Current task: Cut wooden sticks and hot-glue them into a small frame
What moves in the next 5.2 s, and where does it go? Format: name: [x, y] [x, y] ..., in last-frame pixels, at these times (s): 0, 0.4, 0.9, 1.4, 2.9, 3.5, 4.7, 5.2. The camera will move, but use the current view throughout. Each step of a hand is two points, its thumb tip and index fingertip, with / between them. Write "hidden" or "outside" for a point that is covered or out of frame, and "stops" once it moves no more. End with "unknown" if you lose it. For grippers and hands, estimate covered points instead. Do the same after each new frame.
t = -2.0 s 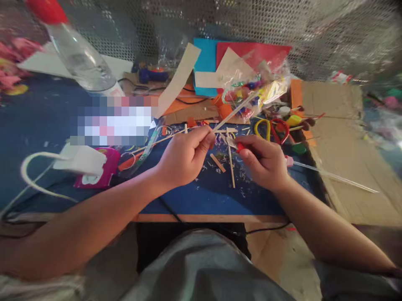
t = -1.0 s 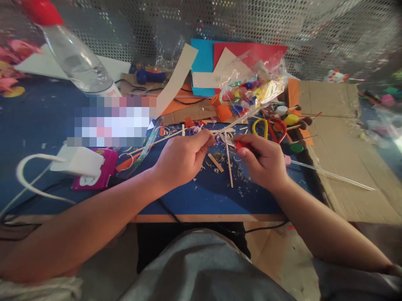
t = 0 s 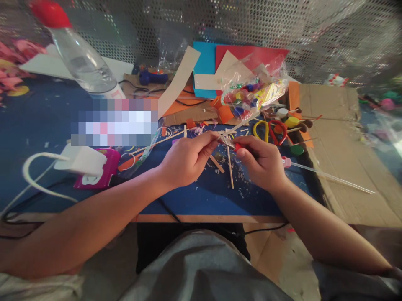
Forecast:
thin wooden stick: [239, 125] [240, 125] [241, 124] [242, 124] [238, 123] [243, 131] [247, 154] [248, 170]
red and black utility knife: [238, 146] [238, 146] [239, 147] [240, 147] [241, 148] [240, 150] [279, 139] [266, 152]
left hand: [218, 142]/[219, 149] [218, 142]/[222, 146] [219, 142]/[215, 154] [218, 142]/[217, 153] [217, 142]/[213, 152] [212, 146]/[216, 147] [229, 163]/[224, 174] [229, 175]/[235, 183]
right hand: [233, 149]/[228, 146] [234, 149]/[229, 145] [234, 150]/[229, 145] [235, 151]/[229, 145] [236, 153]/[230, 146] [235, 153]/[228, 148] [259, 150]/[252, 144] [241, 164]/[233, 162]

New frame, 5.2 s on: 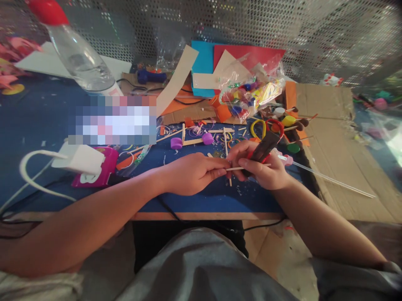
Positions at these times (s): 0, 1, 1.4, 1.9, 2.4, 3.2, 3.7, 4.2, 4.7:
thin wooden stick: [245, 167] [246, 169] [246, 169] [249, 154] [244, 149] [233, 172] [234, 174] [234, 172] [240, 156]
red and black utility knife: [263, 149] [270, 145] [271, 144] [271, 138] [274, 137] [252, 162] [255, 158] [257, 158] [269, 144]
left hand: [227, 172]/[233, 180] [230, 175]/[235, 185] [231, 175]/[235, 185] [227, 163]/[224, 171] [223, 162]/[218, 173] [229, 178]/[225, 186] [231, 180]/[228, 191] [231, 178]/[227, 187] [220, 159]/[215, 165]
right hand: [238, 161]/[231, 160] [247, 163]/[245, 167] [247, 162]/[246, 167] [243, 157]/[237, 153] [253, 149]/[236, 149] [227, 168]/[232, 184] [234, 172]/[235, 189] [234, 170]/[234, 187] [227, 159]/[233, 156]

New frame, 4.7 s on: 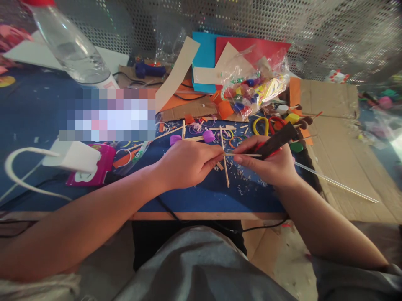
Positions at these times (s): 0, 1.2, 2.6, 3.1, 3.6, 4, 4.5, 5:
thin wooden stick: [242, 155] [229, 152] [227, 152] [227, 152] [226, 148] [231, 146] [239, 140] [237, 142]
red and black utility knife: [274, 143] [254, 161] [254, 171] [252, 171] [254, 162] [268, 151] [278, 143] [270, 141]
left hand: [221, 158]/[215, 164] [218, 155]/[220, 152] [218, 155]/[221, 158] [219, 154]/[220, 158] [220, 150]/[219, 156] [225, 151]/[226, 156] [223, 150]/[228, 148] [212, 154]/[224, 131]
right hand: [229, 159]/[235, 155] [228, 156]/[224, 154] [229, 157]/[226, 154] [229, 156]/[226, 152] [229, 152]/[225, 150] [230, 146]/[232, 149] [245, 140]/[236, 145] [236, 143]/[232, 142]

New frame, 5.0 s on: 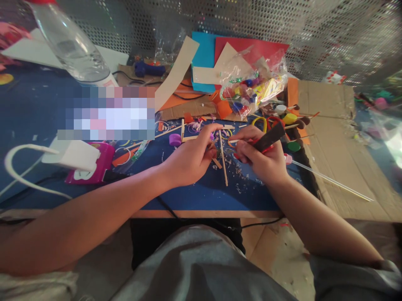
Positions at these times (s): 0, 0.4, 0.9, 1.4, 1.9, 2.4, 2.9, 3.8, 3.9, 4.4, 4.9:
thin wooden stick: [235, 140] [231, 137] [226, 146] [220, 134] [220, 136] [216, 122] [204, 144] [210, 185] stops
red and black utility knife: [267, 140] [265, 137] [252, 145] [240, 150] [237, 150] [238, 136] [251, 168] [230, 196] [229, 197] [224, 194] [224, 196]
left hand: [211, 153]/[222, 130] [211, 150]/[225, 139] [229, 151]/[228, 153] [223, 142]/[225, 147] [223, 144]/[220, 151] [219, 127]/[217, 140] [217, 152]/[212, 150] [205, 187]/[207, 188] [205, 188]/[208, 189] stops
right hand: [234, 142]/[230, 141] [229, 145]/[232, 143] [219, 160]/[225, 156] [245, 149]/[224, 151] [237, 153]/[220, 150] [232, 138]/[226, 136] [237, 174]/[230, 165] [240, 213]/[225, 186] [239, 213]/[224, 185] [233, 214]/[220, 186] [231, 215]/[217, 187]

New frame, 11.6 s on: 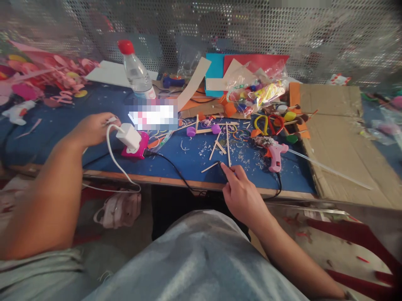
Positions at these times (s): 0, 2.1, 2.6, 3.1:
white charging cable: [126, 177] hidden [141, 202] [150, 202]

